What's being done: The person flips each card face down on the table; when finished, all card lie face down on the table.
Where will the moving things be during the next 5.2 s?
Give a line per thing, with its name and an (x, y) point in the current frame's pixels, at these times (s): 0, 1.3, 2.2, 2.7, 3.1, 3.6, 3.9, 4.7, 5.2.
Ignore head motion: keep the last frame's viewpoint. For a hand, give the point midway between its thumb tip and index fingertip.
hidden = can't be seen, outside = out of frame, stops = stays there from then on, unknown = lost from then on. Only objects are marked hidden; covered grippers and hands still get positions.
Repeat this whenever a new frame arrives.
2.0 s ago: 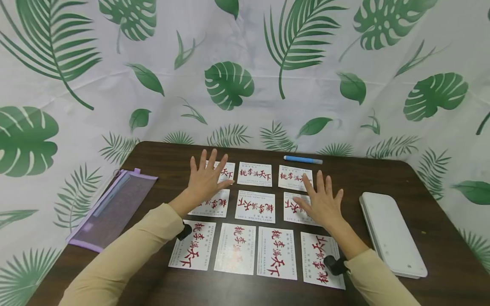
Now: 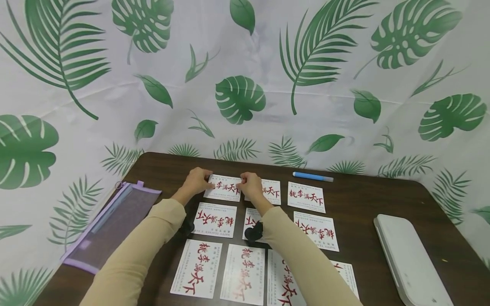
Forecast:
white card with red calligraphy: (224, 188) (225, 184) (229, 160) (222, 168) (221, 174) (216, 182) (214, 184) stops
left hand: (216, 179) (212, 170) (223, 155) (208, 161) (207, 171) (204, 179) (203, 181) (204, 181) (226, 176)
right hand: (241, 180) (245, 174) (230, 170) (240, 170) (239, 177) (234, 184) (233, 186) (233, 188) (269, 180)

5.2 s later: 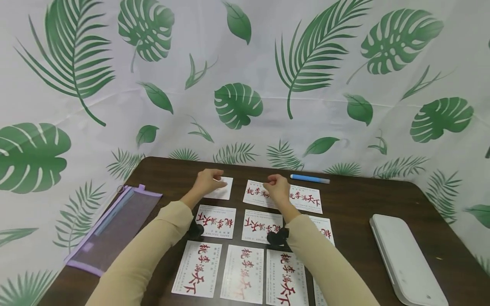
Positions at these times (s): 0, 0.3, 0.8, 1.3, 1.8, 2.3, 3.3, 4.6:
white card with red calligraphy: (260, 194) (262, 195) (263, 195) (263, 196) (263, 193) (261, 190) (257, 170) (256, 191)
left hand: (226, 178) (246, 182) (252, 187) (253, 187) (252, 182) (248, 177) (256, 160) (243, 191)
right hand: (267, 182) (280, 187) (280, 190) (282, 189) (282, 184) (280, 182) (271, 172) (273, 193)

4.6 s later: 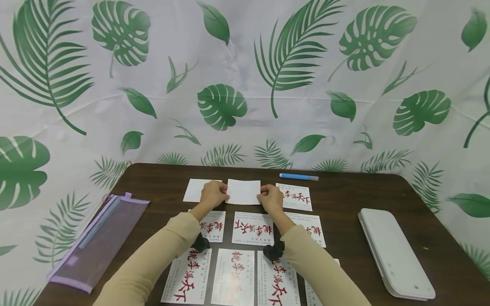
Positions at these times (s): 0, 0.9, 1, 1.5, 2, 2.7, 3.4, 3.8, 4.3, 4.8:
white card with red calligraphy: (294, 197) (294, 197) (294, 197) (293, 197) (293, 197) (294, 197) (288, 194) (281, 189) (278, 179) (281, 176)
left hand: (231, 192) (237, 188) (244, 186) (271, 189) (279, 190) (281, 193) (275, 181) (270, 177) (273, 172) (270, 171)
right hand: (261, 193) (269, 188) (276, 186) (309, 190) (311, 191) (312, 189) (306, 186) (293, 184) (275, 187) (299, 178)

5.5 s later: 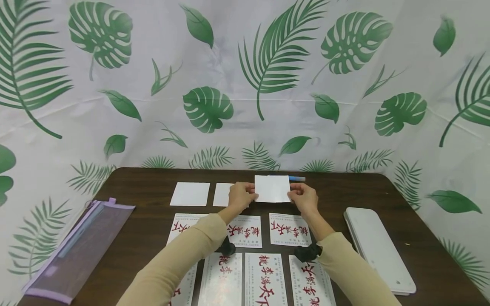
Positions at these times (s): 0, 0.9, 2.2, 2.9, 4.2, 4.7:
white card with red calligraphy: (185, 226) (185, 226) (185, 226) (186, 229) (188, 214) (188, 200)
left hand: (259, 191) (261, 201) (189, 208) (179, 220) (177, 200) (188, 191)
right hand: (291, 190) (293, 198) (220, 210) (213, 218) (211, 203) (191, 210)

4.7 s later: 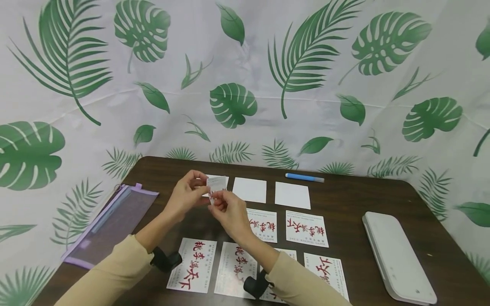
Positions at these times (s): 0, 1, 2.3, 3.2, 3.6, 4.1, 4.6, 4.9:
white card with red calligraphy: (215, 191) (208, 206) (204, 216) stops
white card with red calligraphy: (258, 225) (258, 225) (258, 225) (257, 224) (258, 223) (258, 223) (259, 219) (258, 212)
left hand: (211, 183) (193, 203) (190, 214) (242, 213) (245, 216) (245, 214) (246, 203) (246, 198)
right hand: (213, 201) (229, 209) (225, 219) (276, 214) (277, 216) (279, 212) (280, 208) (274, 204)

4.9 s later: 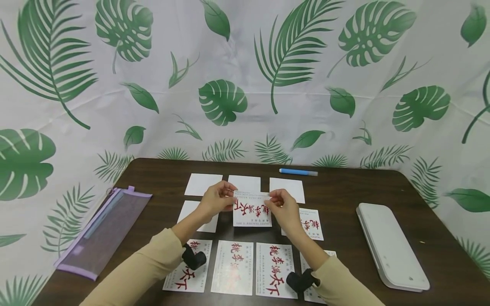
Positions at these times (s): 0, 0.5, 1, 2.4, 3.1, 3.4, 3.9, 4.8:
white card with red calligraphy: (252, 209) (251, 199) (245, 197) (246, 218) stops
left hand: (239, 195) (243, 191) (238, 188) (232, 215) (263, 210) (280, 213) (288, 216) (289, 211)
right hand: (267, 200) (245, 208) (264, 200) (267, 217) (303, 205) (320, 211) (321, 215) (325, 210)

